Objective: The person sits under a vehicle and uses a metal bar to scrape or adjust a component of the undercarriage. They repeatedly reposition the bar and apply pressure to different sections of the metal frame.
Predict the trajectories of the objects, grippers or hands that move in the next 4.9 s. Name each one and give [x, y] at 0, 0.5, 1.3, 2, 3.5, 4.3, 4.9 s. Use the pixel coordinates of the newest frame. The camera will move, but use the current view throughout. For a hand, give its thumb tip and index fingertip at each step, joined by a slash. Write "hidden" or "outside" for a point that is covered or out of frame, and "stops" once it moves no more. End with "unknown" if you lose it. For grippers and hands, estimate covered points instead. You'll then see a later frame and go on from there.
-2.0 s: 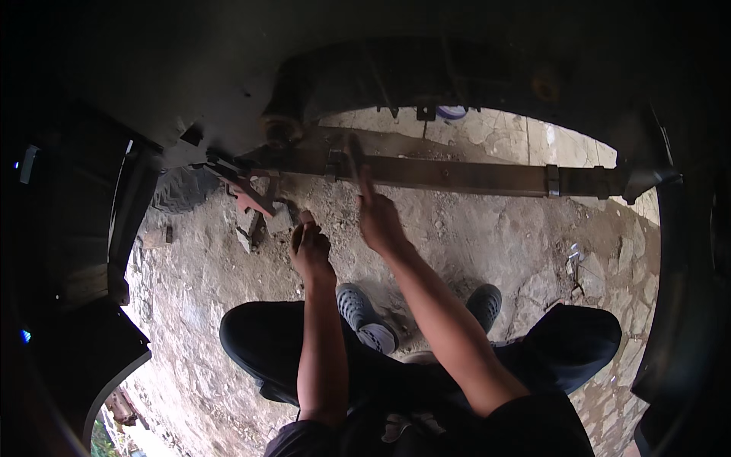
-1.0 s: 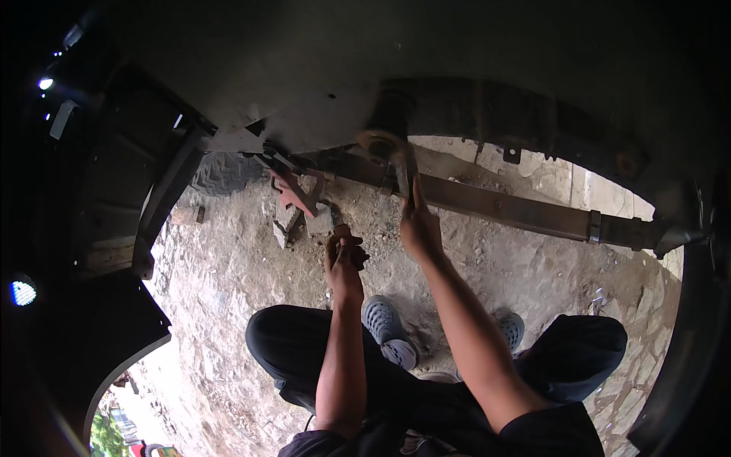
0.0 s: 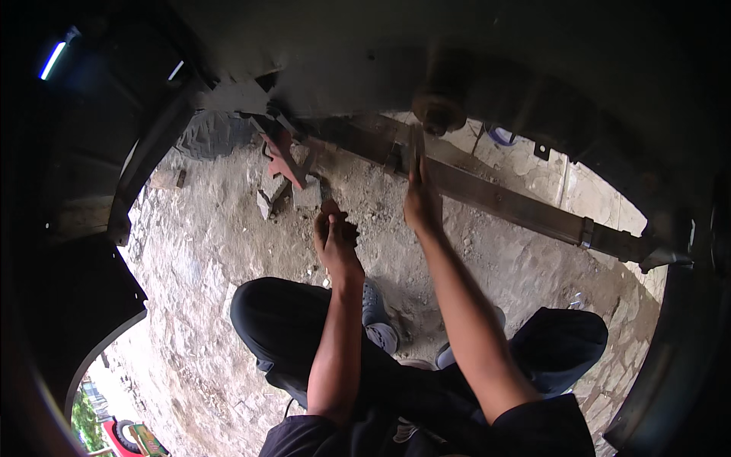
wooden-handled wire brush: [417, 158] [412, 147] [415, 152] [417, 155] [444, 165] [416, 158] [411, 157]
small reddish-brown sandpaper piece: [329, 207] [344, 205] [360, 216] [367, 217] [349, 217] [368, 227] [374, 222]
left hand: [329, 214]/[334, 209] [344, 210]/[343, 201] [357, 221]/[363, 217] [365, 224]/[370, 220] [348, 224]/[355, 219] [367, 230]/[373, 228] [374, 227]/[379, 221]
right hand: [413, 174]/[424, 148] [413, 166]/[421, 146] [437, 179]/[426, 151] [442, 181]/[428, 155] [463, 190]/[453, 160] [435, 180]/[421, 151] [432, 182]/[419, 152]

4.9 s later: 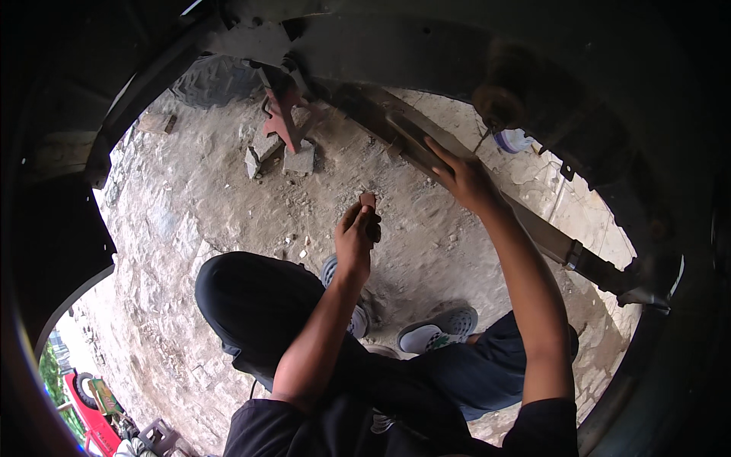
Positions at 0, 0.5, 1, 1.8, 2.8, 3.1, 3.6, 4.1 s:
wooden-handled wire brush: [419, 142] [456, 166] [436, 150] [444, 162] [411, 128] [436, 154] [449, 167] [445, 158]
small reddish-brown sandpaper piece: [368, 200] [361, 200] [362, 196] [350, 189] [364, 187] [356, 193] [360, 190] [368, 188]
left hand: [367, 205]/[372, 200] [358, 205]/[365, 201] [361, 202]/[367, 197] [351, 197]/[356, 194] [365, 196]/[372, 190] [358, 200]/[364, 195] [361, 198]/[368, 193] [368, 196]/[375, 189]
right hand: [435, 172]/[428, 138] [469, 194]/[466, 162] [453, 179]/[446, 146] [460, 191]/[455, 160] [428, 160]/[419, 126] [453, 185]/[446, 152] [463, 194]/[459, 162] [460, 191]/[456, 157]

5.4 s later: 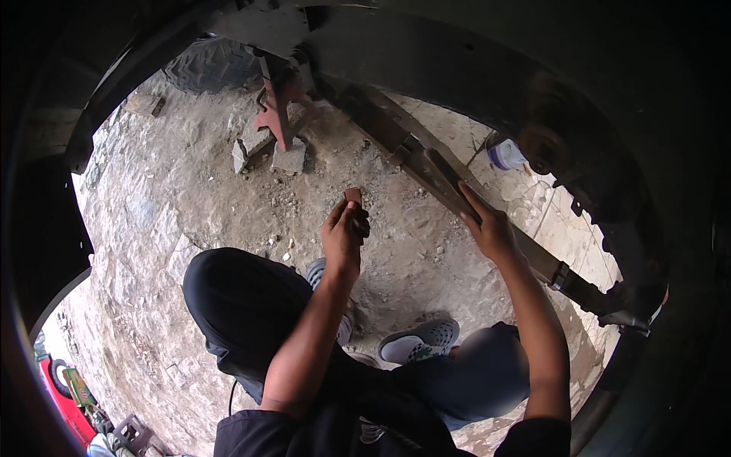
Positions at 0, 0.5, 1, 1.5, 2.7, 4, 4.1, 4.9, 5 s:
wooden-handled wire brush: [453, 181] [418, 140] [380, 135] [381, 136] [448, 246] stops
small reddish-brown sandpaper piece: [353, 195] [336, 191] [286, 185] [260, 196] [421, 251] [490, 213] [488, 221] stops
left hand: [351, 201]/[358, 198] [335, 198]/[342, 192] [288, 189]/[290, 179] [263, 202]/[264, 193] [420, 255]/[416, 255] [430, 237]/[433, 234] [420, 228]/[424, 227] [424, 236]/[425, 233] [428, 236]/[429, 232]
right hand: [462, 212]/[462, 178] [416, 171]/[426, 136] [358, 167]/[390, 134] [359, 172]/[388, 137] [423, 268]/[436, 244] [486, 234]/[487, 209] [484, 242]/[485, 216] [479, 248]/[482, 220] [479, 247]/[484, 218]

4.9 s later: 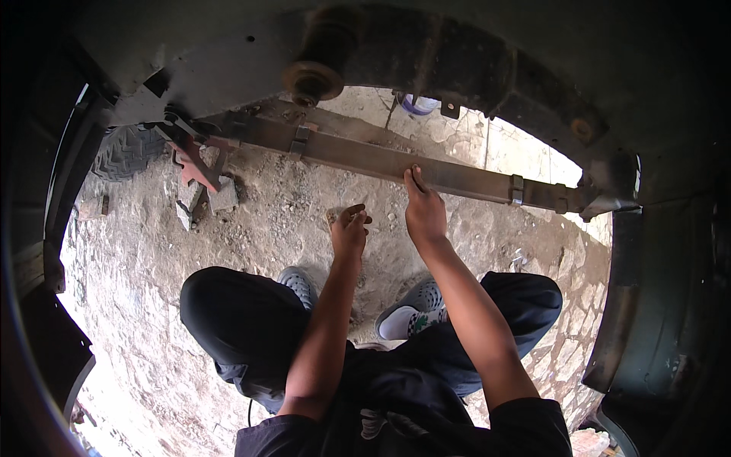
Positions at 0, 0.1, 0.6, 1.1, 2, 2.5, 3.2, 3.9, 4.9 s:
small reddish-brown sandpaper piece: [413, 171] [414, 170] [405, 162] [395, 167] [399, 165] [396, 165] [397, 163] [402, 150] [365, 213]
right hand: [420, 199]/[410, 172] [419, 198]/[411, 169] [405, 185]/[397, 157] [403, 193]/[390, 166] [407, 185]/[396, 161] [396, 183]/[391, 160] [396, 181]/[393, 161] [401, 166]/[397, 139] [370, 234]/[373, 217]

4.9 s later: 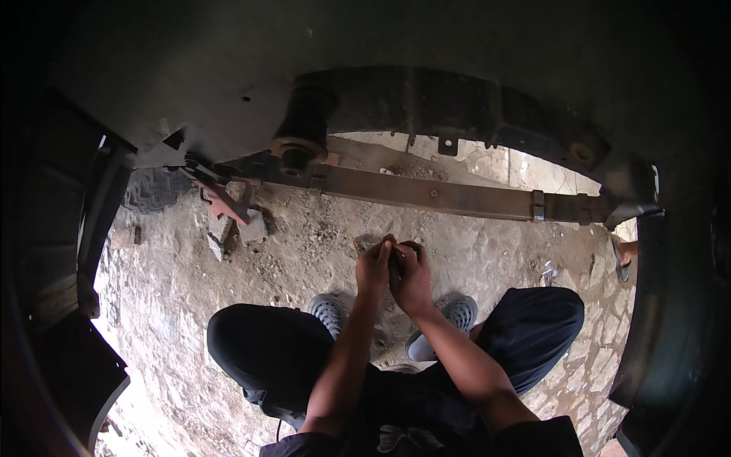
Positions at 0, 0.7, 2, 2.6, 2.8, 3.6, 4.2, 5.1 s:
small reddish-brown sandpaper piece: [389, 241] [365, 233] [324, 258] [375, 205] [348, 183] [335, 168] [336, 171] [336, 186]
left hand: [388, 241]/[389, 245] [361, 236]/[359, 237] [316, 263]/[319, 259] [347, 199]/[342, 196] [324, 172]/[321, 169] [321, 187]/[322, 168] [325, 189]/[322, 169] [322, 192]/[316, 176]
right hand: [394, 262]/[396, 245] [370, 251]/[378, 223] [337, 269]/[324, 249] [379, 213]/[373, 202] [352, 185]/[347, 176] [358, 183]/[337, 172] [361, 186]/[340, 175] [355, 192]/[332, 177]

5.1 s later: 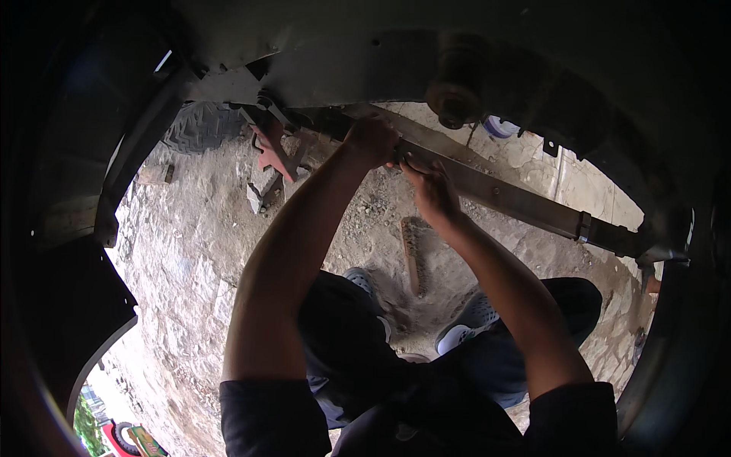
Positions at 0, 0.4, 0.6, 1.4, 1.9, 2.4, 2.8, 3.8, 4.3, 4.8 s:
small reddish-brown sandpaper piece: [404, 162] hidden hidden hidden [408, 162] hidden hidden hidden [423, 169] [432, 153]
left hand: [388, 165]/[385, 148] [382, 167]/[390, 146] [387, 163]/[393, 145] [379, 160]/[385, 145] [385, 156]/[385, 139] [387, 151]/[388, 142] [386, 144]/[386, 136] [387, 165]/[390, 140] [385, 162]/[388, 141] [391, 144]/[391, 137]
right hand: [422, 172]/[403, 152] [426, 171]/[412, 150] [424, 170]/[412, 150] [419, 153]/[411, 136] [417, 180]/[407, 156] [418, 166]/[417, 137] [415, 171]/[414, 145] [435, 170]/[434, 144] [433, 194]/[424, 169] [432, 173]/[433, 148]

